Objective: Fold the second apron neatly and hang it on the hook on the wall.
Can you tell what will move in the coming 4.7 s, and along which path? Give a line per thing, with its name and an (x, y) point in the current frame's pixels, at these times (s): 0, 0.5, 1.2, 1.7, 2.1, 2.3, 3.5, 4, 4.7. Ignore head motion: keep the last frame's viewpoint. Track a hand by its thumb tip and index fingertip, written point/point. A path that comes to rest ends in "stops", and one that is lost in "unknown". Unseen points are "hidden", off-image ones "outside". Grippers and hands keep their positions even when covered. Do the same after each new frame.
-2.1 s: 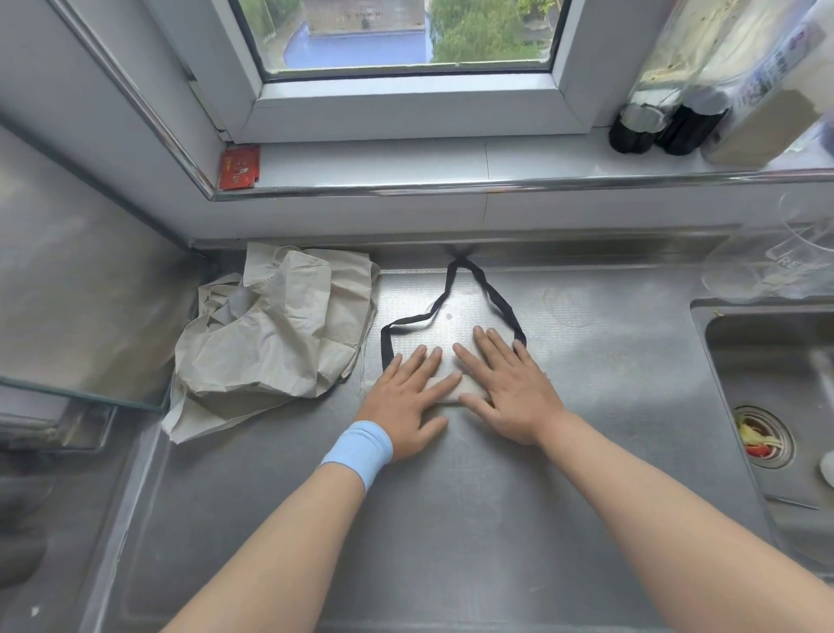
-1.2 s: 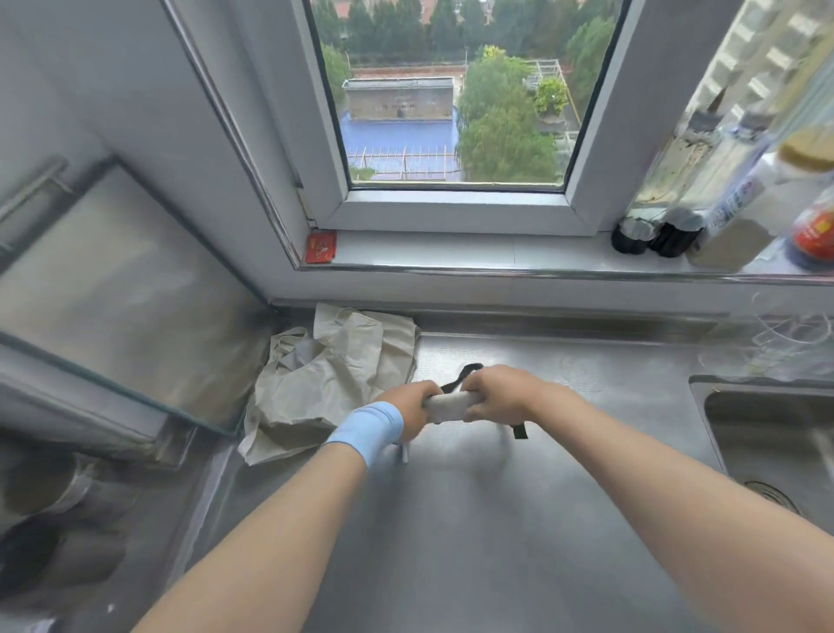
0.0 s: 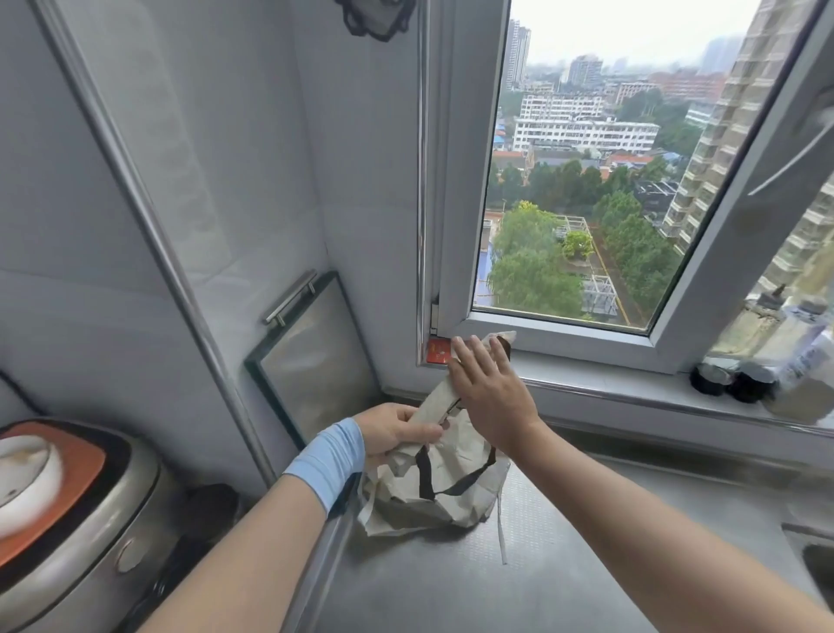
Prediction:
beige apron with black straps: (440, 401) (429, 375) (403, 372) (382, 337) (364, 330) (364, 324) (377, 365) (454, 420) (471, 501)
left hand: (448, 436)/(442, 440) (450, 407)/(433, 385) (439, 399)/(434, 379) (413, 344)/(390, 351) (384, 316)/(390, 333) (388, 317)/(395, 324) (390, 392)/(388, 375) (437, 440)/(444, 428) (476, 519)/(473, 509)
right hand: (469, 383)/(458, 362) (450, 364)/(431, 355) (405, 368)/(400, 373) (383, 345)/(403, 322) (421, 343)/(414, 343) (439, 357)/(432, 367) (424, 395)/(424, 400) (455, 404)/(461, 405) (473, 522)/(486, 511)

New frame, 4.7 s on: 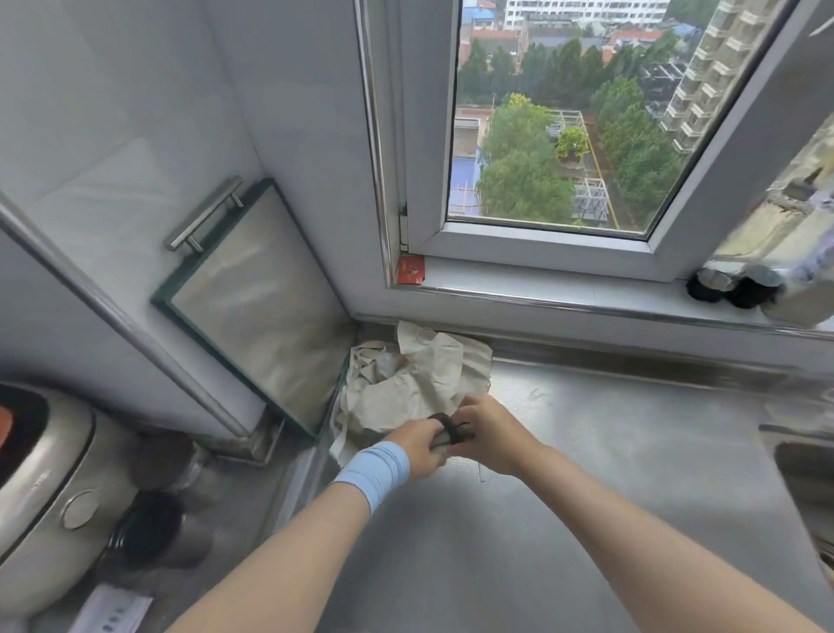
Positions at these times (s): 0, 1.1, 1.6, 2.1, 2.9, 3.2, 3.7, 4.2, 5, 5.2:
beige apron with black straps: (446, 433) (463, 482) (457, 502) (455, 498) (439, 423) (428, 412) (413, 349) (327, 107) outside outside
left hand: (451, 451)/(449, 440) (457, 485)/(466, 486) (452, 488)/(450, 492) (452, 479)/(431, 478) (424, 404)/(427, 394) (423, 373)/(414, 380) (410, 308)/(402, 320) (292, 42)/(297, 64) outside outside
right hand: (447, 454)/(461, 444) (468, 491)/(472, 463) (467, 497)/(459, 489) (467, 476)/(469, 479) (435, 363)/(440, 369) (418, 341)/(425, 348) (397, 285)/(397, 297) (319, 24)/(312, 41) outside outside

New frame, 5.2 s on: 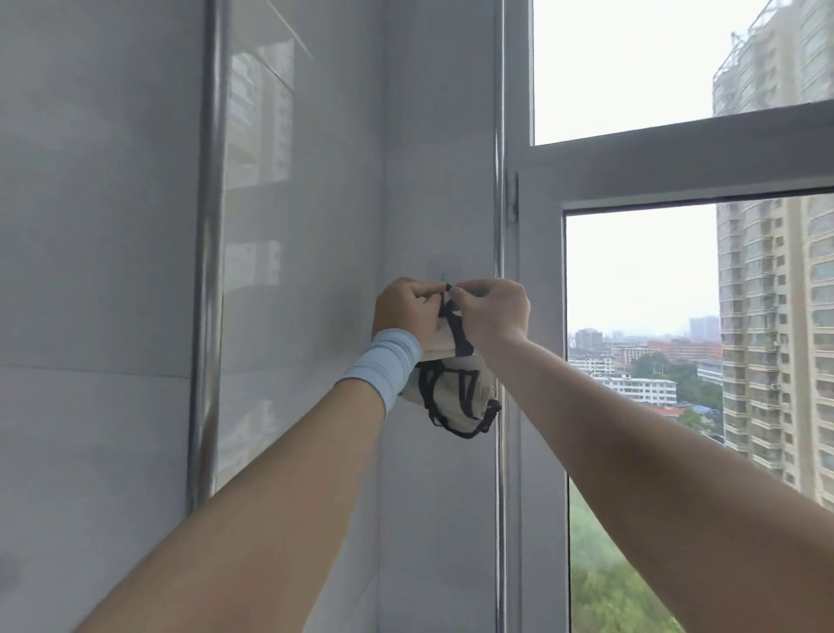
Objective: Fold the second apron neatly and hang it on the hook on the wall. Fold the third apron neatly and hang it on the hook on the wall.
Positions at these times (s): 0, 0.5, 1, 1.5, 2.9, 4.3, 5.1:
beige apron with black straps: (448, 338) (440, 342) (441, 357) (440, 356) hidden hidden hidden
left hand: (434, 293)/(445, 288) (428, 304)/(439, 299) (421, 333)/(435, 338) (421, 339)/(425, 345) outside outside outside
right hand: (457, 287)/(451, 289) (450, 293)/(442, 299) (462, 335)/(462, 358) (465, 343)/(460, 345) outside outside outside

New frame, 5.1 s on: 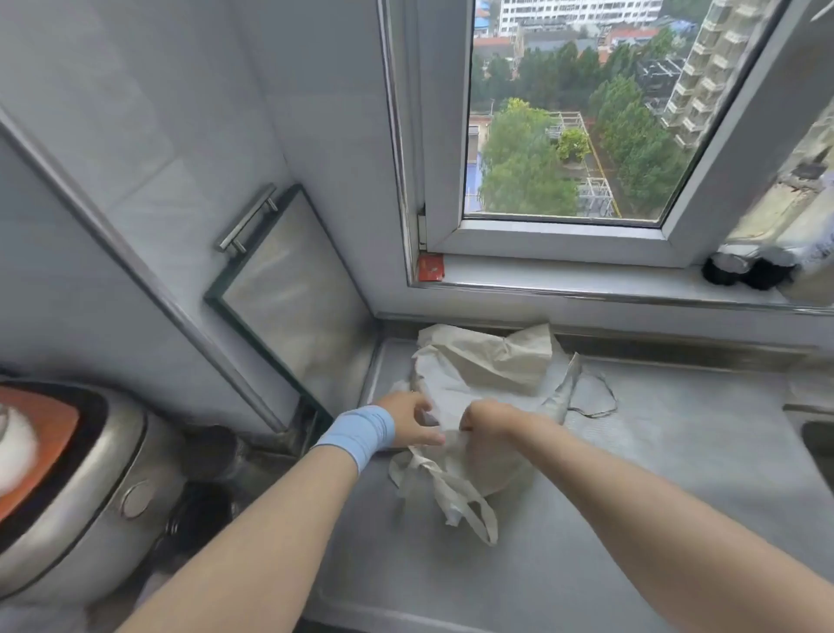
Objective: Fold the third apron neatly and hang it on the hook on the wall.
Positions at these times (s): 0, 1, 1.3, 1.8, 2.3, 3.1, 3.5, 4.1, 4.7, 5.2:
plain beige apron: (476, 405) (455, 428) (448, 474) (471, 488) (543, 515) (559, 536) (540, 540) (543, 522) (528, 484) (538, 453)
left hand: (446, 439)/(428, 407) (335, 506)/(354, 502) (366, 484)/(395, 480) (449, 445)/(451, 418) (504, 471)/(503, 440) (527, 469)/(503, 432) (468, 447)/(491, 406) (507, 444)/(515, 393) (522, 481)/(513, 416) (556, 478)/(549, 462)
right hand: (466, 448)/(466, 436) (483, 537)/(465, 540) (492, 443)/(464, 444) (494, 467)/(483, 424) (590, 505)/(593, 497) (569, 471)/(586, 458) (533, 476)/(538, 455) (573, 465)/(590, 432) (574, 479)/(586, 467) (575, 458)/(588, 421)

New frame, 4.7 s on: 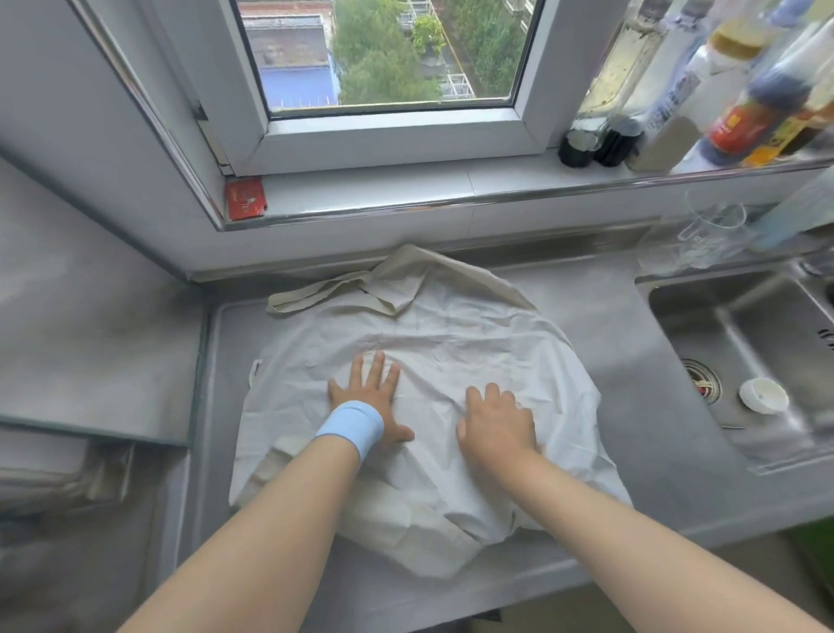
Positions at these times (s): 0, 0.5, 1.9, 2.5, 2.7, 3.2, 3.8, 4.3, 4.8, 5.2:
plain beige apron: (430, 411) (434, 380) (429, 364) (474, 420) (474, 445) (465, 427) (465, 427) (465, 427) (483, 398) (471, 400)
left hand: (412, 431)/(393, 361) (445, 423)/(436, 406) (444, 450)/(459, 451) outside (505, 621)/(490, 589) (428, 457)/(409, 411) (392, 359)/(374, 324) (348, 394)/(330, 357) (306, 527)/(273, 496) (261, 546)/(263, 555)
right hand: (465, 413)/(475, 395) (463, 390)/(471, 345) (566, 402)/(542, 396) outside outside (477, 442)/(464, 392) (431, 335)/(430, 297) (398, 377)/(392, 334) (421, 509)/(422, 476) (403, 515)/(396, 465)

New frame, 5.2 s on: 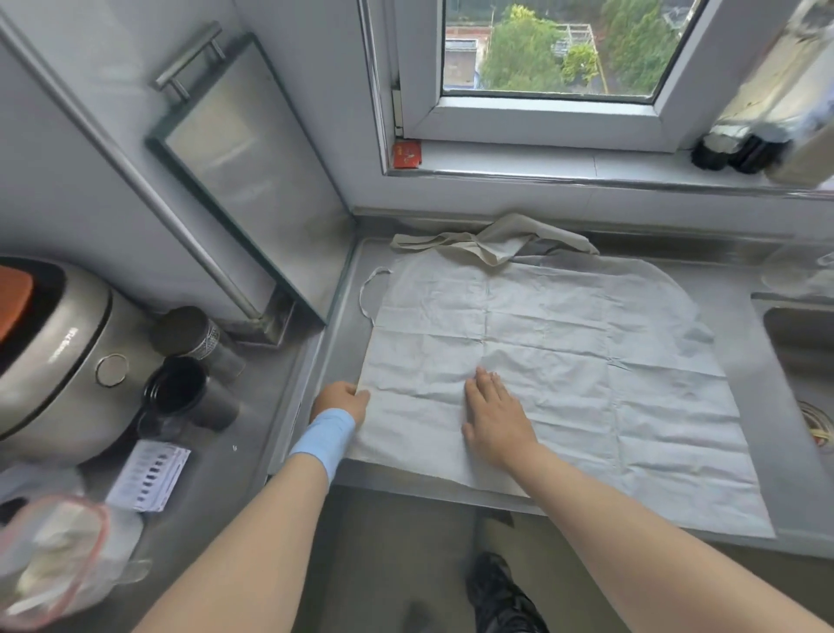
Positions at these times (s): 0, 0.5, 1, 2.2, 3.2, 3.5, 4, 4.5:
plain beige apron: (547, 372) (569, 382) (584, 399) (570, 393) (562, 408) (564, 403) (565, 415) (558, 404)
left hand: (365, 394)/(364, 404) (543, 395)/(542, 353) (517, 378)/(526, 378) (534, 259)/(542, 269) (575, 279)/(575, 282) (588, 270)/(591, 273) (566, 343)/(585, 326) (601, 415)/(605, 387)
right hand: (471, 418)/(473, 382) (532, 322)/(522, 353) (613, 395)/(621, 361) (618, 264)/(608, 278) (618, 310)/(617, 309) (595, 326)/(595, 328) (603, 368)/(592, 359) (683, 456)/(740, 434)

